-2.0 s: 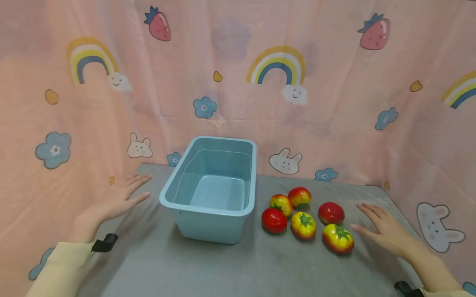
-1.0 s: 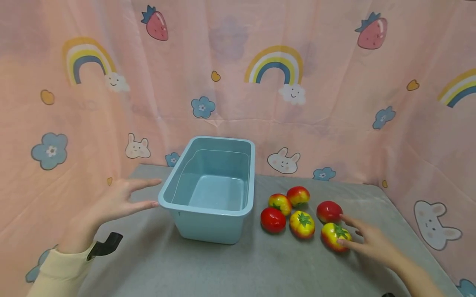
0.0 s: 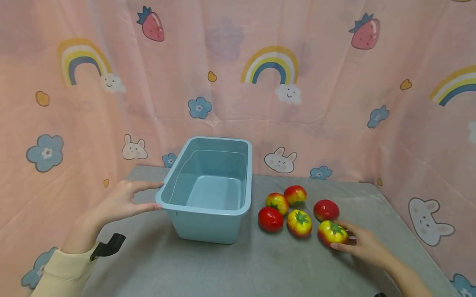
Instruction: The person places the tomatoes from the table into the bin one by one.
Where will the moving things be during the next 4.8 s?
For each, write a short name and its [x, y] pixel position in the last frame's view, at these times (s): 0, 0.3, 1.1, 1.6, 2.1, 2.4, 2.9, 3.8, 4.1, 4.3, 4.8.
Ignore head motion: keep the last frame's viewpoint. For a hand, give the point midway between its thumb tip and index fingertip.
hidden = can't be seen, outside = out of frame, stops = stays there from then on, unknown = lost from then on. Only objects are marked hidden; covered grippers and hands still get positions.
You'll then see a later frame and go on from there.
yellow-red tomato with green stem: [332, 234] [333, 234] [331, 222] [323, 212] [314, 200] [308, 195] [297, 185] [273, 172] [266, 170] [261, 169] [246, 165]
right hand: [336, 232] [337, 232] [336, 221] [327, 211] [319, 201] [313, 195] [302, 185] [279, 174] [271, 171] [267, 169] [252, 166]

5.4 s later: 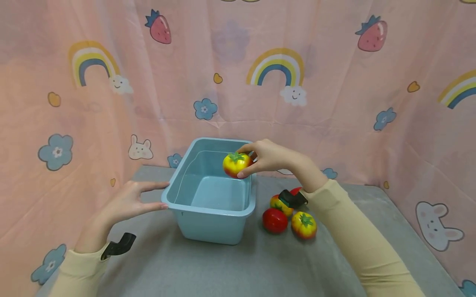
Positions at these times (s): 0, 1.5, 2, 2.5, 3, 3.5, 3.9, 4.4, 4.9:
right hand: [245, 165] [274, 173] [289, 183] [302, 194] [311, 205] [314, 215] [313, 220] stops

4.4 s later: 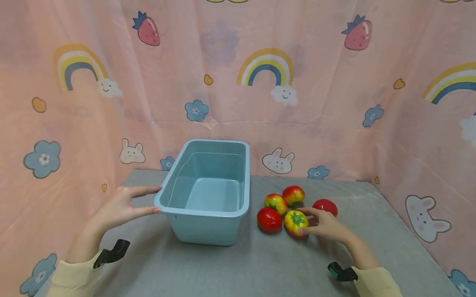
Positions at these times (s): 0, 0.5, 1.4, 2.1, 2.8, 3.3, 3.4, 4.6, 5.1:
yellow-red tomato with green stem: [296, 224] [296, 224] [298, 223] [301, 218] [299, 210] [297, 206] [296, 205] [288, 189] [285, 182]
right hand: [303, 219] [303, 220] [305, 219] [309, 215] [307, 207] [304, 203] [304, 203] [295, 186] [292, 180]

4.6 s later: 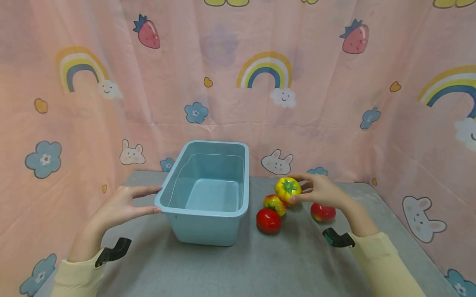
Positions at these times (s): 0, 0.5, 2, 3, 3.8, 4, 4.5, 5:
yellow-red tomato with green stem: [288, 191] [284, 185] [274, 171] [262, 169] [252, 165] [249, 165] [239, 165] [232, 166]
right hand: [294, 187] [292, 181] [283, 169] [271, 165] [260, 162] [256, 162] [248, 161] [241, 162]

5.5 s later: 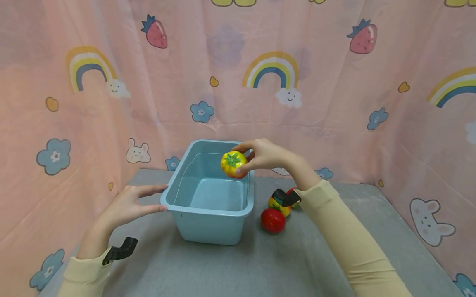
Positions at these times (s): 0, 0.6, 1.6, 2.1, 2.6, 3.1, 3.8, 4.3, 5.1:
yellow-red tomato with green stem: [234, 164] [231, 170] [229, 179] stops
right hand: [241, 163] [238, 162] [256, 169] [269, 174] [281, 178] [292, 182] [305, 187] [316, 191] [333, 196]

